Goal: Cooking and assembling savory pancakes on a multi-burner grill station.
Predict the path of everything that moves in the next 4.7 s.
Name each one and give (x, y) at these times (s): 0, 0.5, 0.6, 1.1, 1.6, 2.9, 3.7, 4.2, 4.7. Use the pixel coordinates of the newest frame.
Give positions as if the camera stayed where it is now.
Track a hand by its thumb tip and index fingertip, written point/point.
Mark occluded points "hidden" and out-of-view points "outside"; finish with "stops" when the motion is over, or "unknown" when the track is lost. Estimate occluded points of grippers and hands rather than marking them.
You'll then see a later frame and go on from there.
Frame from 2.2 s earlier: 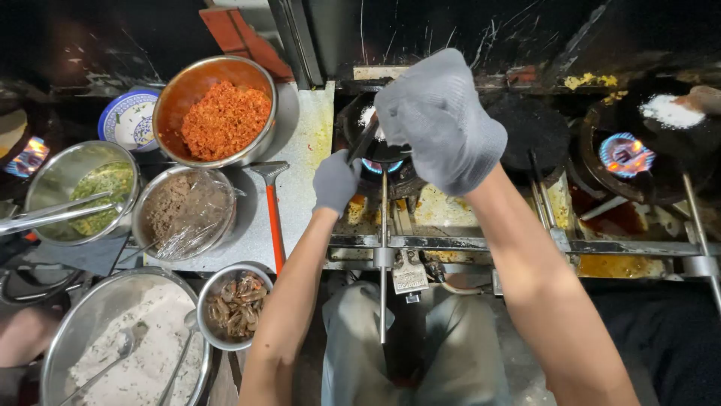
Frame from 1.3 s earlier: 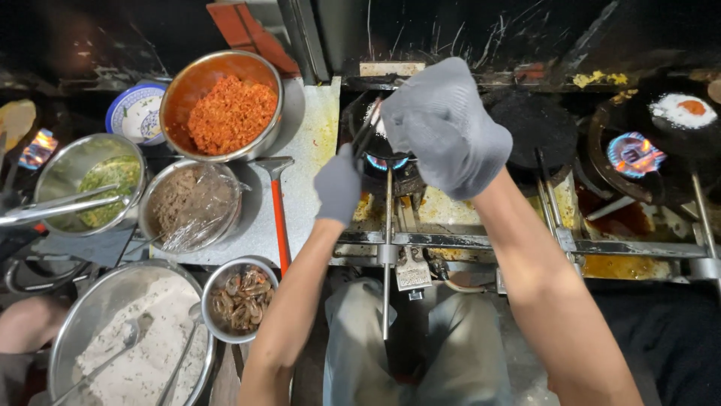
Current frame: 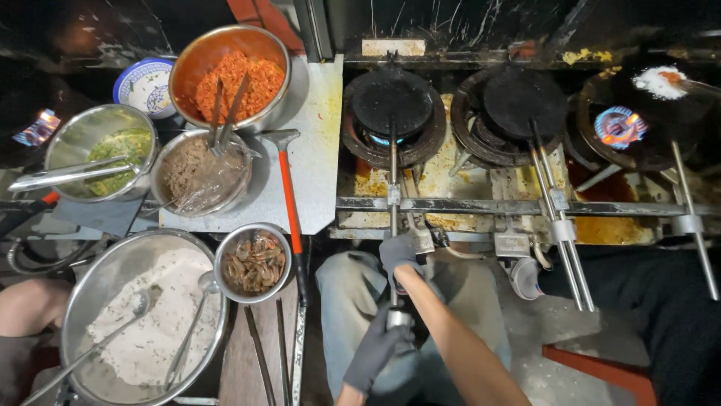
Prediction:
metal locking ring: (399, 320) (398, 272) (397, 263) (396, 221) (413, 215) stops
left hand: (403, 329)/(402, 304) (393, 234)/(389, 227) (397, 239)/(383, 225) (404, 281)/(405, 280) (398, 261)/(415, 261) (406, 275)/(396, 263) stops
right hand: (387, 237)/(394, 246) (389, 235)/(401, 233) (387, 232)/(392, 234) (380, 231)/(386, 248) (388, 217)/(381, 226) (381, 235)/(389, 240) stops

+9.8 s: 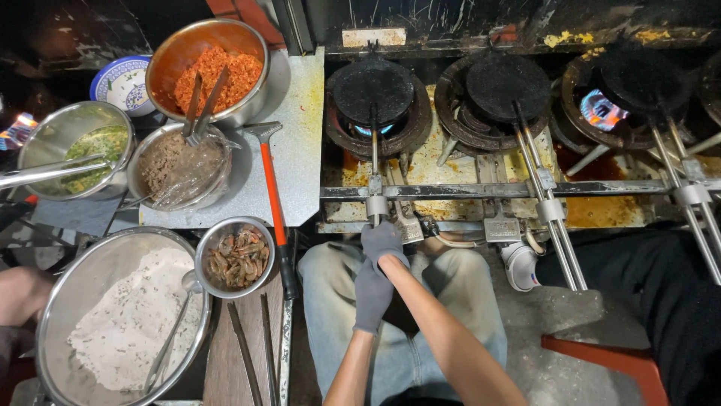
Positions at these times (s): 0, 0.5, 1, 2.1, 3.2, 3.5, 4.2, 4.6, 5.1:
black long-handled pancake press: (373, 94) (373, 93) (372, 94) (379, 97) (367, 99) (378, 93) (360, 103) (360, 101) (365, 112)
orange-handled scraper: (274, 197) (274, 197) (274, 197) (274, 197) (274, 197) (274, 197) (274, 197) (261, 211) (343, 203)
metal locking ring: (376, 205) (376, 205) (376, 205) hidden hidden (384, 332) hidden hidden hidden
left hand: (388, 264)/(381, 251) (388, 265)/(383, 254) (389, 264)/(384, 258) (390, 251)/(388, 260) (390, 249)/(374, 242) (394, 337)/(383, 315) (296, 266)/(266, 253) (288, 271)/(266, 265) (332, 276)/(327, 257)
right hand: (367, 224)/(371, 235) (367, 224)/(372, 236) (363, 217)/(380, 224) (368, 195)/(368, 210) (367, 210)/(370, 214) (371, 213)/(374, 219) (350, 295)/(361, 293) (349, 287)/(363, 286) (377, 131)/(389, 154)

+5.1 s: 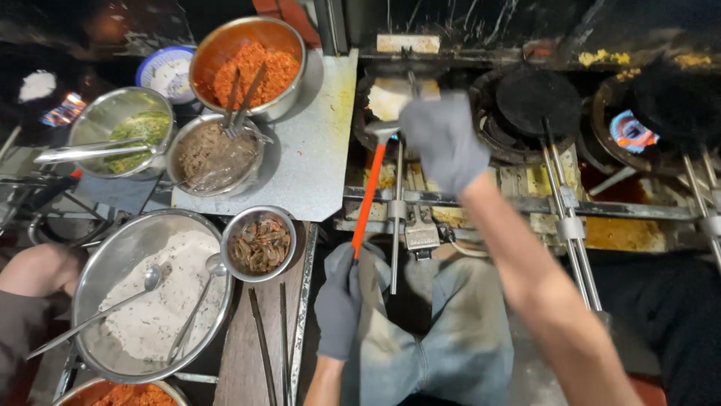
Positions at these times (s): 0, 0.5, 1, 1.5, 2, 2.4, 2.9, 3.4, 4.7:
black long-handled pancake press: (403, 107) (404, 128) (398, 129) (399, 130) (403, 130) (409, 117) (410, 116) (392, 135) hidden
orange-handled scraper: (368, 200) (376, 195) (375, 200) (374, 161) (390, 134) (402, 125) (401, 130) (380, 190) outside
thin golden pancake: (386, 99) (400, 106) (387, 108) (388, 107) (387, 97) (403, 86) (404, 90) (386, 119) hidden
left hand: (356, 268)/(352, 250) (367, 276)/(370, 278) (354, 257)/(366, 267) (350, 204)/(354, 188) (382, 160)/(381, 164) (390, 167)/(389, 168) (391, 167)/(389, 161) (367, 232)/(377, 237) outside
right hand: (415, 125)/(424, 149) (409, 71)/(436, 92) (395, 73)/(424, 99) (397, 75)/(425, 98) (407, 80)/(431, 104) (411, 73)/(432, 93) (422, 66)/(435, 86) (409, 96)/(429, 111) outside

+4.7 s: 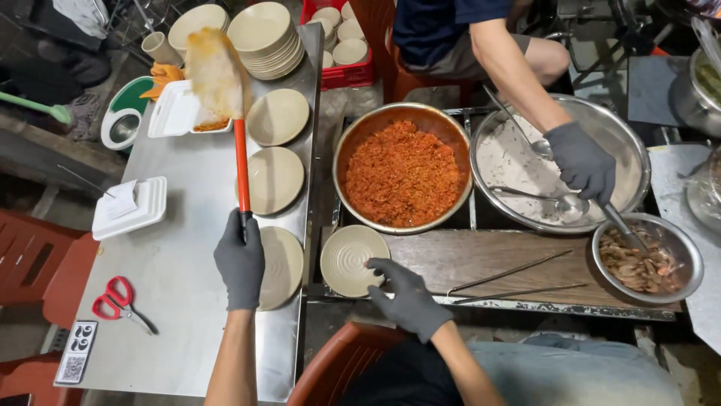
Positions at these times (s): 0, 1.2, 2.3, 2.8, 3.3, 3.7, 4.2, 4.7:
orange-handled scraper: (242, 166) (661, 341) outside stops
metal batter ladle: (535, 197) (535, 197) (585, 186) (515, 210) (501, 193) (493, 187) (604, 224) outside
thin golden pancake: (217, 74) hidden hidden (312, 130) stops
left hand: (253, 217)/(255, 210) (582, 357)/(573, 355) (575, 195)/(581, 188) (495, 198)/(498, 201) (465, 181)/(474, 187) (455, 181)/(461, 183) (524, 182)/(536, 197) outside
right hand: (371, 290)/(369, 263) (663, 402)/(650, 404) outside outside outside outside outside unknown

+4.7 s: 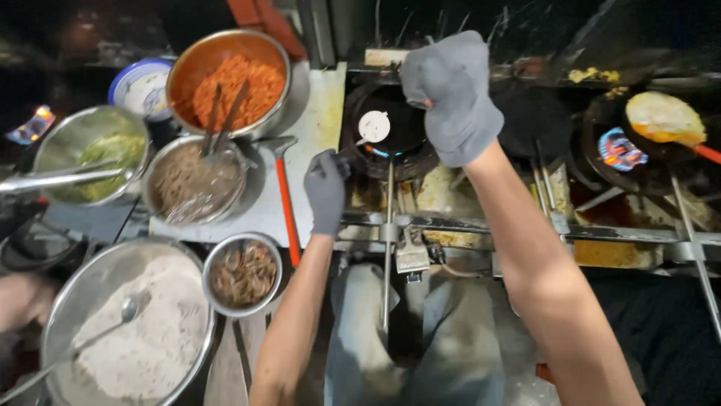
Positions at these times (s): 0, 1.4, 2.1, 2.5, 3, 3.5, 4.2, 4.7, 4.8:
black long-handled pancake press: (392, 122) (390, 132) (371, 115) (351, 126) (329, 143) (351, 124) (347, 121) (360, 120) (365, 122)
short metal tongs: (221, 120) (221, 120) (221, 120) (221, 120) (221, 120) (198, 99) (206, 90) (199, 79) (197, 76)
metal batter ladle: (356, 144) hidden (284, 141) (32, 344) (15, 378) (15, 378) (15, 378) hidden hidden
left hand: (327, 155)/(337, 152) (374, 143)/(371, 129) (251, 170)/(266, 162) (67, 358)/(88, 343) (197, 156)/(191, 149) (184, 116)/(185, 122) (196, 111)/(191, 111) (188, 100)/(190, 100) (189, 100)/(187, 94)
right hand: (411, 75)/(431, 98) (401, 89)/(399, 84) (380, 89)/(390, 115) (305, 162)/(318, 176) (379, 181)/(381, 184) (431, 146)/(437, 163) (426, 144)/(431, 162) (441, 117)/(436, 157) (424, 113)/(436, 159)

